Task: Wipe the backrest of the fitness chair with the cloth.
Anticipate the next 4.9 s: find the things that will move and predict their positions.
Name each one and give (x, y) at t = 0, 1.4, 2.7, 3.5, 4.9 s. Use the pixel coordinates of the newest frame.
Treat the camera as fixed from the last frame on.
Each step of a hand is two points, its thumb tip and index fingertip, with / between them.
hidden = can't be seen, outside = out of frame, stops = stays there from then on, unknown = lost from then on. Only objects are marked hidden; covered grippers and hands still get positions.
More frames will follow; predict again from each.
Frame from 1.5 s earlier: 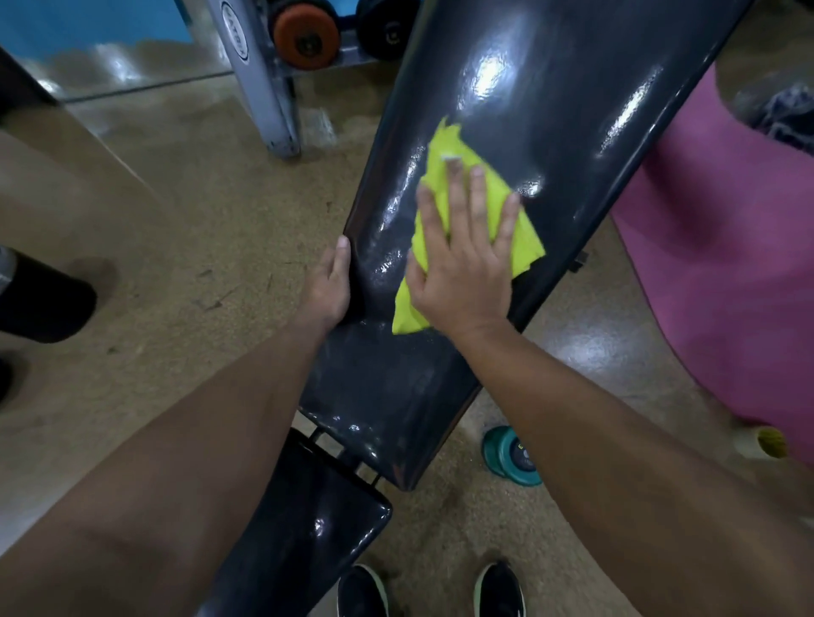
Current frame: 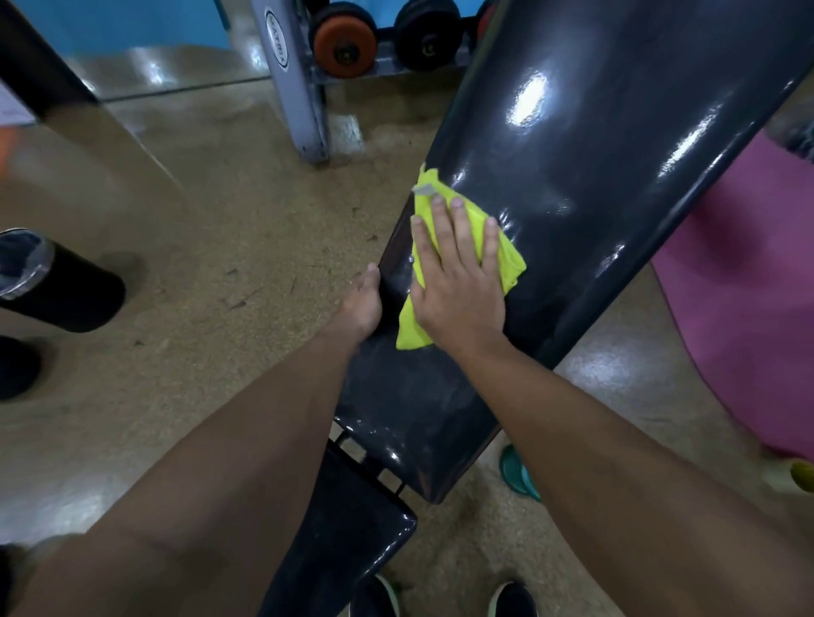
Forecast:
yellow-green cleaning cloth: (455, 254) (532, 287) (521, 281) (508, 315) (467, 295)
left hand: (373, 266)/(374, 275) (373, 268)/(370, 278) (374, 266)/(369, 274) (360, 291)/(358, 314) (355, 301)/(357, 329)
right hand: (418, 269)/(426, 211) (493, 294)/(506, 244) (485, 292)/(492, 242) (469, 322)/(479, 276) (431, 311)/(442, 262)

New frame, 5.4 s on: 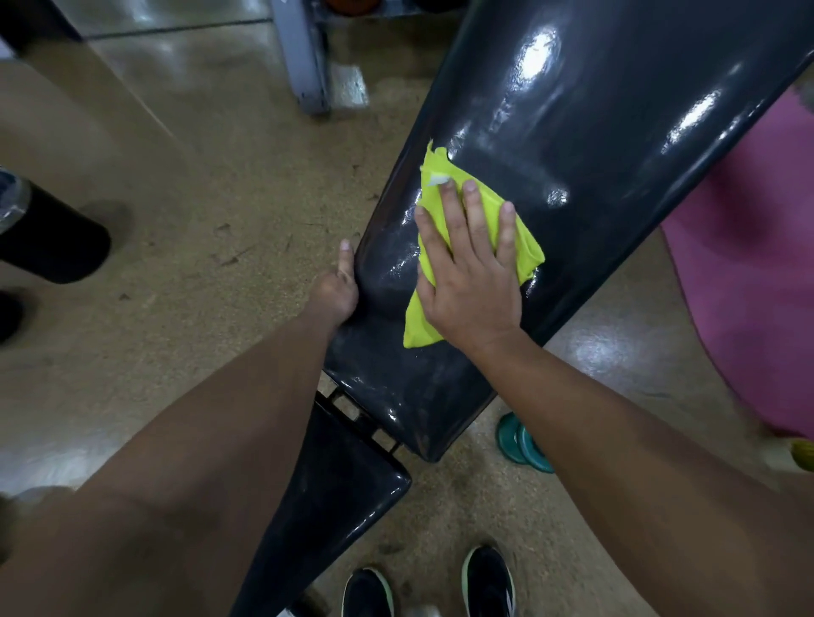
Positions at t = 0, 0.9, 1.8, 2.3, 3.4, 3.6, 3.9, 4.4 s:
yellow-green cleaning cloth: (464, 242) (429, 224) (400, 267) (401, 269) (393, 259) (395, 262) (393, 278) (380, 282)
left hand: (349, 242)/(349, 276) (336, 286)/(340, 290) (324, 332)/(327, 331) (324, 331)/(330, 332) (326, 376)/(324, 368) (327, 405)/(323, 388) (303, 406)/(273, 406) (302, 405)/(273, 409)
right hand: (425, 259)/(430, 202) (393, 242)/(400, 185) (361, 282)/(360, 234) (367, 283)/(365, 236) (353, 275)/(357, 231) (354, 278)/(356, 231) (355, 293)/(353, 249) (343, 291)/(347, 254)

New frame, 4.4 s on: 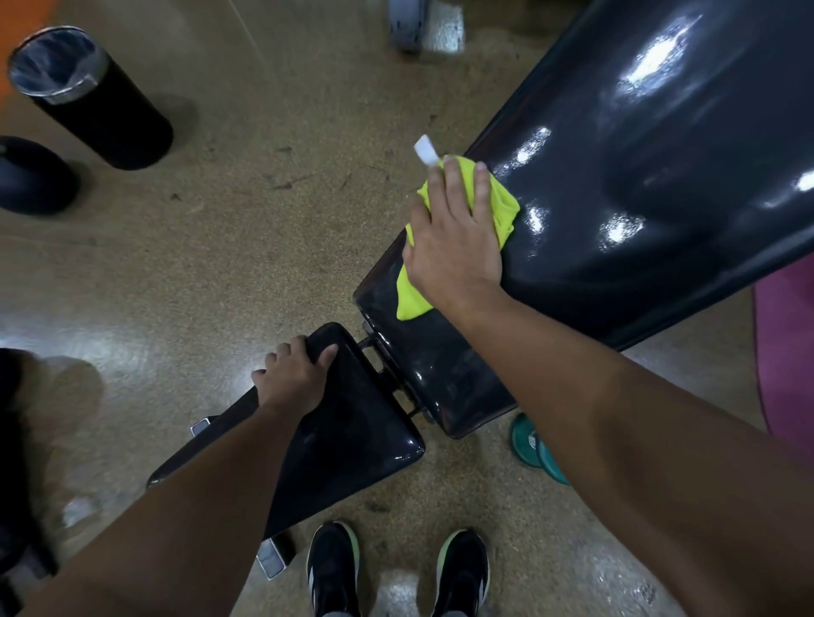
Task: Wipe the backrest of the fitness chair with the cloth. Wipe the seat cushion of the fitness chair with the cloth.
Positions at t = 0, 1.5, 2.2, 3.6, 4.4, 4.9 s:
yellow-green cleaning cloth: (454, 232) (441, 263) (412, 287) (403, 305) (411, 357) (468, 362)
right hand: (412, 231)/(425, 191) (403, 276)/(407, 229) (374, 296)/(373, 249) (375, 318)/(368, 275) (384, 373)/(369, 337) (449, 382)/(426, 344)

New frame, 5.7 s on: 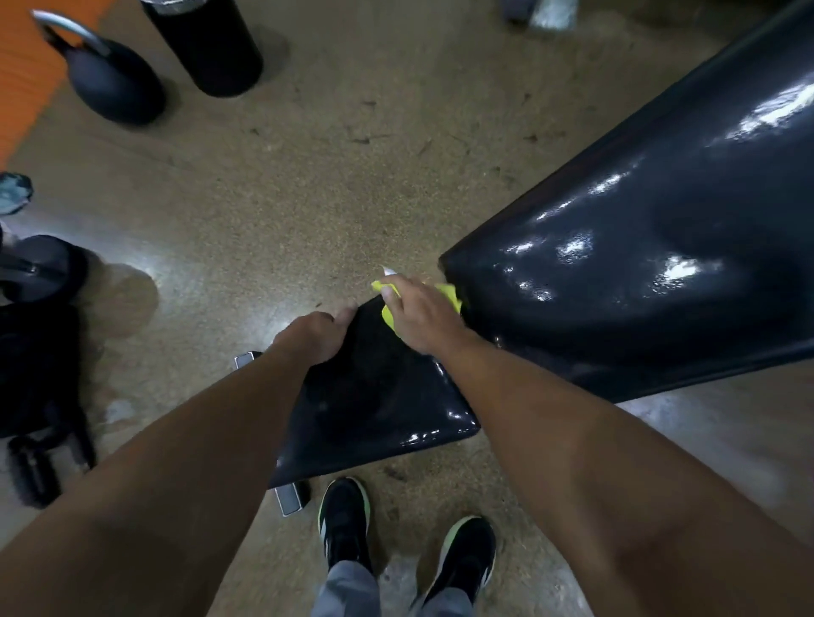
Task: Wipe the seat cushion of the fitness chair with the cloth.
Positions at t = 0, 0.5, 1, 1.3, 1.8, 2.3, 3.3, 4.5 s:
yellow-green cleaning cloth: (417, 303) (395, 316) (400, 312) (397, 316) (397, 312) (372, 324) (397, 309) (391, 318)
left hand: (352, 302)/(333, 330) (305, 329)/(293, 351) (283, 334)/(277, 350) (270, 351)/(267, 366) (266, 348)/(259, 365) (260, 349)/(257, 363) (224, 356)/(229, 383) (219, 359)/(223, 378)
right hand: (386, 291)/(384, 283) (361, 331)/(367, 301) (368, 301)/(382, 284) (366, 325)/(374, 296) (360, 308)/(372, 284) (330, 330)/(341, 305) (363, 309)/(373, 288) (354, 325)/(367, 297)

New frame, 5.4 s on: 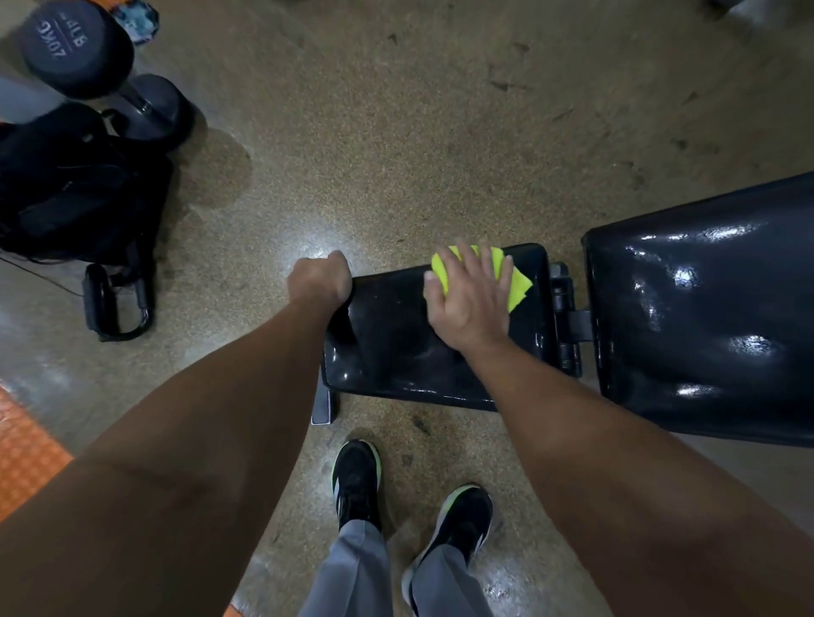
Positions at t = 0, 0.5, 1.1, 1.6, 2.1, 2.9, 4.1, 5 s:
yellow-green cleaning cloth: (477, 279) (449, 285) (432, 289) (442, 286) (407, 295) (378, 332) (441, 338) (486, 343)
left hand: (334, 258)/(326, 277) (332, 259)/(325, 276) (329, 263)/(326, 278) (326, 260)/(327, 278) (344, 281)/(351, 288) (335, 293)/(346, 305) (337, 280)/(342, 312) (341, 283)/(342, 315)
right hand: (431, 275)/(443, 253) (406, 283)/(419, 255) (393, 301)/(402, 269) (401, 292)/(414, 262) (363, 301)/(377, 270) (338, 364)/(344, 318) (404, 363)/(415, 317) (443, 365)/(457, 322)

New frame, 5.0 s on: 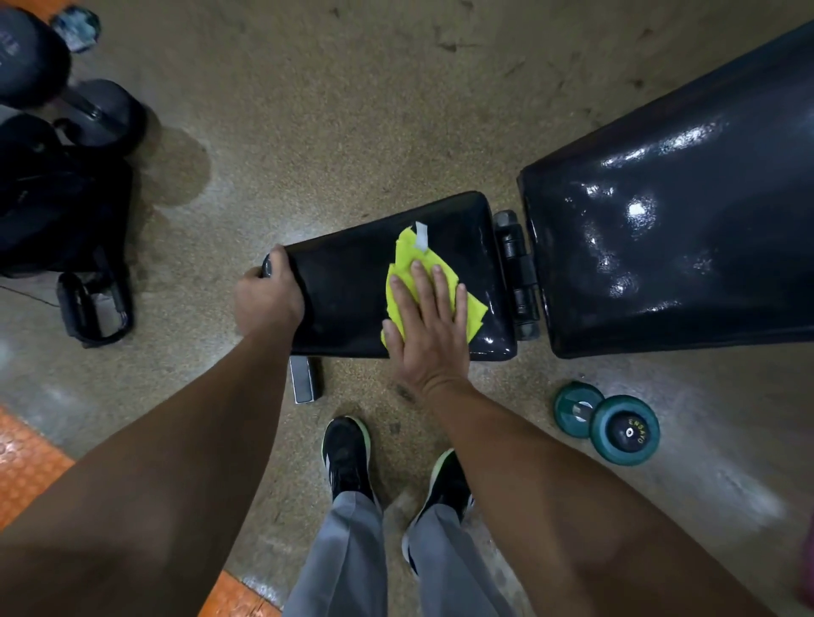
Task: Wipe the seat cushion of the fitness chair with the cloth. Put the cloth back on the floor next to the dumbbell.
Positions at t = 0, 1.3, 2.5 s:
yellow-green cleaning cloth: (429, 291) (491, 281) (654, 447)
left hand: (272, 246)/(285, 281) (390, 268)/(383, 239) (653, 421)/(632, 413)
right hand: (388, 317)/(399, 275) (485, 272)/(482, 258) (667, 434)/(667, 442)

